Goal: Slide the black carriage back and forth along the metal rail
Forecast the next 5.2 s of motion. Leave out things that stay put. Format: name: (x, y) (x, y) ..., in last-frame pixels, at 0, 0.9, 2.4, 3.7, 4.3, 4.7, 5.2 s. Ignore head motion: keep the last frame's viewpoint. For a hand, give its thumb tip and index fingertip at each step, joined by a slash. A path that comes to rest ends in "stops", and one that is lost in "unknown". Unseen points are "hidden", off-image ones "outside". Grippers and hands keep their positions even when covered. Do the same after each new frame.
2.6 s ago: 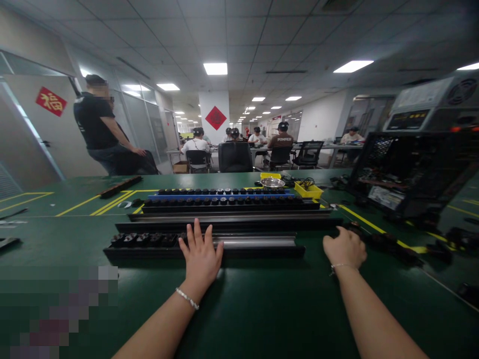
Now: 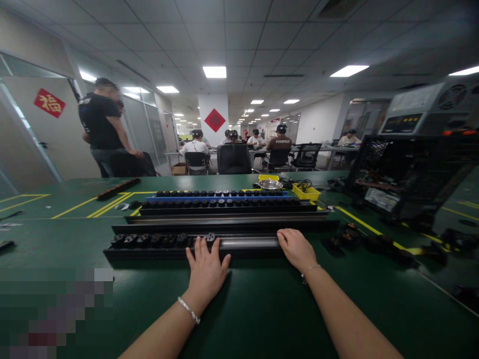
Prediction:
black carriage block: (210, 239) (219, 239) (230, 240) (239, 240) (241, 239) (243, 238) (247, 239)
left hand: (225, 255)/(217, 240) (230, 257)/(224, 240) (228, 260)/(225, 238) (232, 263)/(234, 246) (233, 264)/(236, 245) (235, 265)/(239, 246) (235, 266)/(240, 246)
right hand: (279, 234)/(276, 235) (280, 234)/(276, 234) (280, 234)/(276, 233) (263, 236)/(261, 232) (241, 243)/(243, 233) stops

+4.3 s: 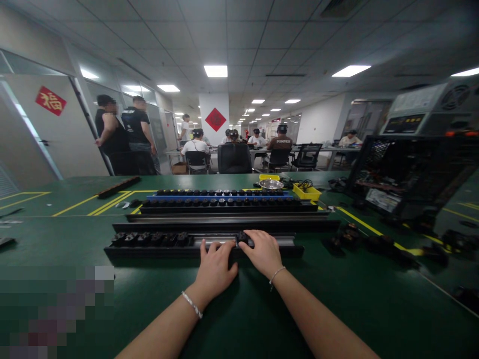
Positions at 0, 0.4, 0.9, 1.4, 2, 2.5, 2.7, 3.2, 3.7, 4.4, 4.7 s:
black carriage block: (242, 238) (244, 237) (247, 238) (250, 238) (253, 238) (256, 238) (258, 238) (264, 238) (270, 237) (275, 236) (278, 236)
right hand: (242, 242)/(244, 233) (242, 242)/(245, 231) (244, 241)/(246, 234) (248, 240)/(249, 235) (252, 241)/(253, 237) (255, 240)/(256, 238) (257, 240)/(258, 238) (264, 240)/(264, 240) (269, 240)/(269, 240) (275, 239)/(275, 240) (276, 239)/(277, 238)

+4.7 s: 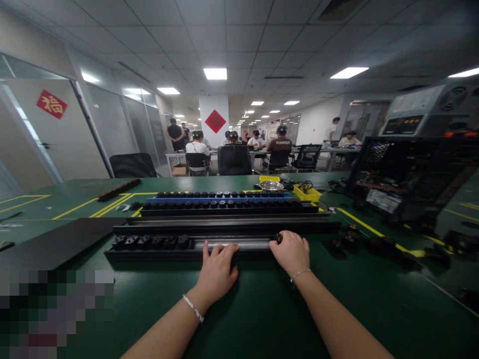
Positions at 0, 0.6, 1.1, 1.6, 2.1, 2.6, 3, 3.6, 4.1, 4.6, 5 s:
black carriage block: (278, 238) (284, 238) (286, 238) (291, 239) (294, 238) (300, 238) (307, 238) (323, 243) (328, 246) (334, 250) (334, 250)
left hand: (233, 267)/(239, 249) (233, 267)/(240, 249) (233, 267)/(240, 249) (233, 267)/(239, 249) (233, 267)/(239, 249) (233, 266)/(240, 249) (232, 267)/(239, 249) (228, 261)/(233, 246) (197, 243)/(192, 236) (191, 242)/(187, 233) (191, 243)/(187, 232)
right hand: (277, 241)/(278, 240) (282, 241)/(281, 243) (285, 241)/(284, 242) (289, 241)/(289, 235) (287, 239)/(294, 233) (293, 238)/(298, 235) (302, 238)/(306, 236) (317, 243)/(323, 243) (316, 234)/(320, 227) (287, 240)/(283, 234) (287, 240)/(282, 234)

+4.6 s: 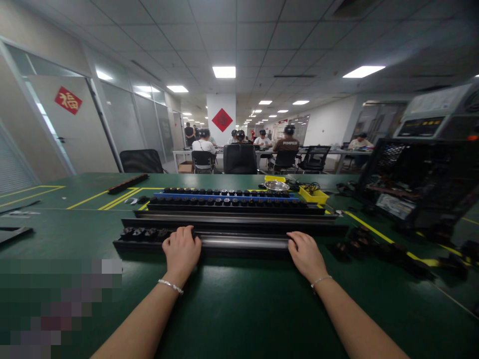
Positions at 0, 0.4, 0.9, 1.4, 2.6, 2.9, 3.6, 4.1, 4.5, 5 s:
black carriage block: (194, 236) (197, 236) (201, 237) (206, 238) (221, 238) (226, 238) (235, 239) (240, 240) (242, 239) (244, 239)
left hand: (195, 237)/(192, 228) (196, 238)/(192, 227) (202, 238)/(197, 229) (206, 239)/(201, 231) (218, 244)/(217, 242) (220, 246)/(220, 244) (226, 257)/(230, 246) (226, 263)/(234, 246) stops
right hand: (292, 241)/(287, 234) (292, 240)/(287, 235) (292, 241)/(287, 235) (292, 241)/(287, 235) (292, 241)/(286, 235) (292, 241)/(286, 235) (292, 240)/(287, 235) (278, 243)/(273, 233) (253, 258)/(245, 243) (255, 258)/(246, 246)

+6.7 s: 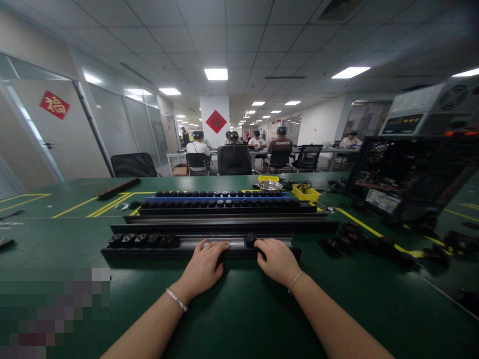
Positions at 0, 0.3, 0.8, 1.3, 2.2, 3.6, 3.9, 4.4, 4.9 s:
black carriage block: (250, 240) (252, 240) (258, 240) (265, 239) (274, 238) (286, 237) (290, 236) (297, 236) (312, 239)
right hand: (260, 253)/(255, 251) (260, 251)/(258, 251) (262, 245)/(263, 250) (261, 241)/(266, 238) (272, 240)/(275, 242) (282, 239)/(286, 237) (286, 238)/(289, 234) (291, 236)/(295, 233) (304, 237)/(310, 240)

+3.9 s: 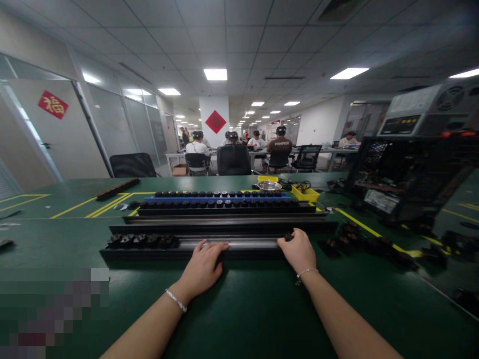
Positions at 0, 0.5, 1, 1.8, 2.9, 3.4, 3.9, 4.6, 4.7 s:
black carriage block: (289, 236) (296, 237) (311, 239) hidden (324, 248) stops
black carriage block: (166, 241) (166, 241) (166, 241) (166, 241) hidden hidden (179, 237) stops
left hand: (217, 264)/(229, 248) (217, 264)/(229, 248) (217, 264)/(229, 248) (217, 257)/(225, 249) (178, 241)/(177, 231) (172, 242)/(174, 231) (178, 240)/(176, 232) stops
right hand: (285, 238)/(288, 235) (291, 236)/(294, 233) (303, 238)/(309, 241) (313, 237)/(318, 229) (279, 242)/(273, 234) stops

